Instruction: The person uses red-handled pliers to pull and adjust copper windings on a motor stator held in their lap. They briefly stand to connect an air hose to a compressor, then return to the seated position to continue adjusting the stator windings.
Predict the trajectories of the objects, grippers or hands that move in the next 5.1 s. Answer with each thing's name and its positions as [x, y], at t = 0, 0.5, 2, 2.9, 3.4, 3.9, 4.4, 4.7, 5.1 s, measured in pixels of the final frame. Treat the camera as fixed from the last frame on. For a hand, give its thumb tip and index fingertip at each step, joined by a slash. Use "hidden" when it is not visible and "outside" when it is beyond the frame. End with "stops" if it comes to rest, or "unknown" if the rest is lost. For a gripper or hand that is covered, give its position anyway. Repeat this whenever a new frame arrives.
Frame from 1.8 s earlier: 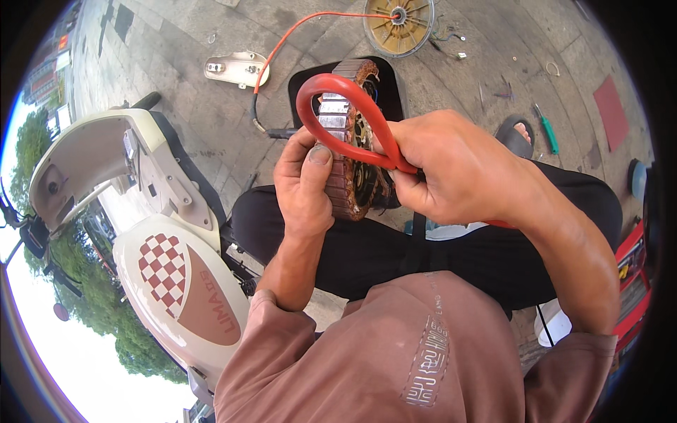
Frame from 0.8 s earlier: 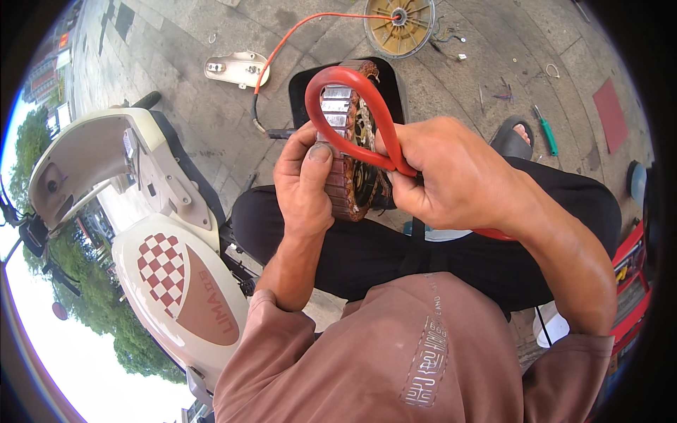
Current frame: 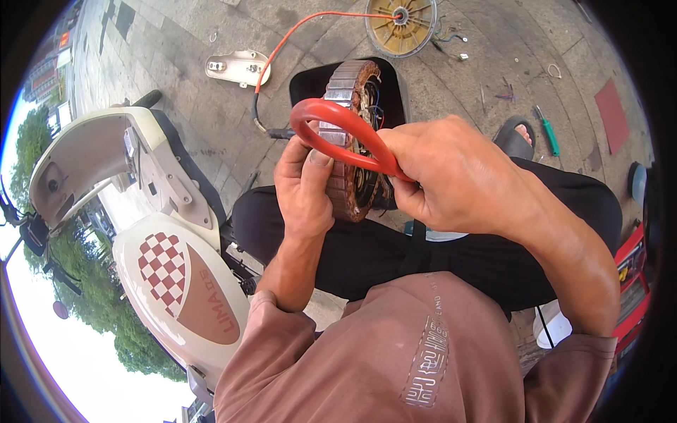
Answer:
red loop-handled scissors: [398, 172] [405, 176] [408, 173] [407, 175] [415, 173] [411, 176] [454, 157] [470, 145] [450, 166]
left hand: [319, 150]/[324, 125] [320, 151]/[326, 122] [320, 155]/[329, 129] [317, 157]/[329, 129] [321, 164]/[333, 136] [321, 166]/[332, 138] [326, 173]/[336, 138] [330, 177]/[340, 146] [345, 177]/[340, 141]
right hand: [395, 176]/[391, 159] [393, 180]/[383, 160] [401, 180]/[395, 167] [395, 177]/[392, 165] [405, 186]/[392, 179] [404, 183]/[389, 169] [443, 168]/[437, 156] [455, 159]/[453, 146] [438, 180]/[437, 163]

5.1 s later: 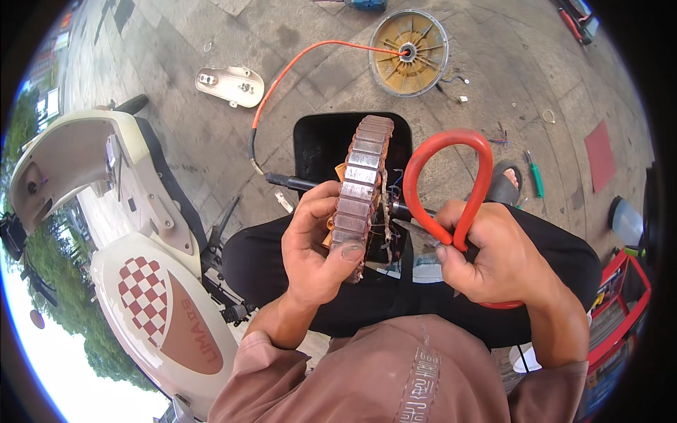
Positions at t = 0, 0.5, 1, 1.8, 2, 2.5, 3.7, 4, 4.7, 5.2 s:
red loop-handled scissors: [457, 243] [436, 249] [429, 257] [438, 235] [440, 230] [432, 231] [416, 250] [416, 250] [417, 252] [411, 252]
left hand: [353, 245]/[348, 202] [336, 206]/[337, 160] [344, 213]/[327, 162] [343, 174]/[333, 159] [346, 170]/[333, 155] [343, 179]/[332, 161] [340, 191]/[338, 149] [336, 190]/[333, 149] stops
right hand: [444, 255]/[445, 240] [427, 261]/[424, 246] [420, 265]/[417, 252] [423, 244]/[429, 232] [425, 240]/[432, 228] [423, 238]/[416, 218] [403, 258]/[399, 251] stops

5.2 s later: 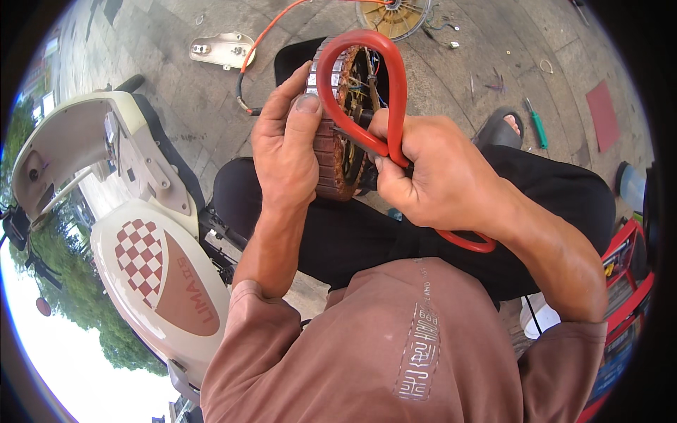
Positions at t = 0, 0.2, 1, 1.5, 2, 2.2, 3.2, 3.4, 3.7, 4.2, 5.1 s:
left hand: [308, 98]/[308, 67] [307, 102]/[311, 70] [308, 97]/[308, 67] [305, 98]/[309, 73] [309, 99]/[313, 69] [306, 100]/[308, 75] [306, 97]/[309, 68] [310, 99]/[316, 77] [313, 96]/[317, 76] [312, 98]/[318, 77] [316, 101]/[317, 68]
right hand: [388, 161]/[383, 152] [390, 156]/[380, 140] [387, 161]/[386, 149] [391, 158]/[386, 144] [384, 157]/[377, 138] [393, 159]/[382, 140] [389, 156]/[393, 142] [390, 158]/[391, 142] [401, 157]/[385, 135] [388, 156]/[390, 143] [394, 158]/[399, 141]

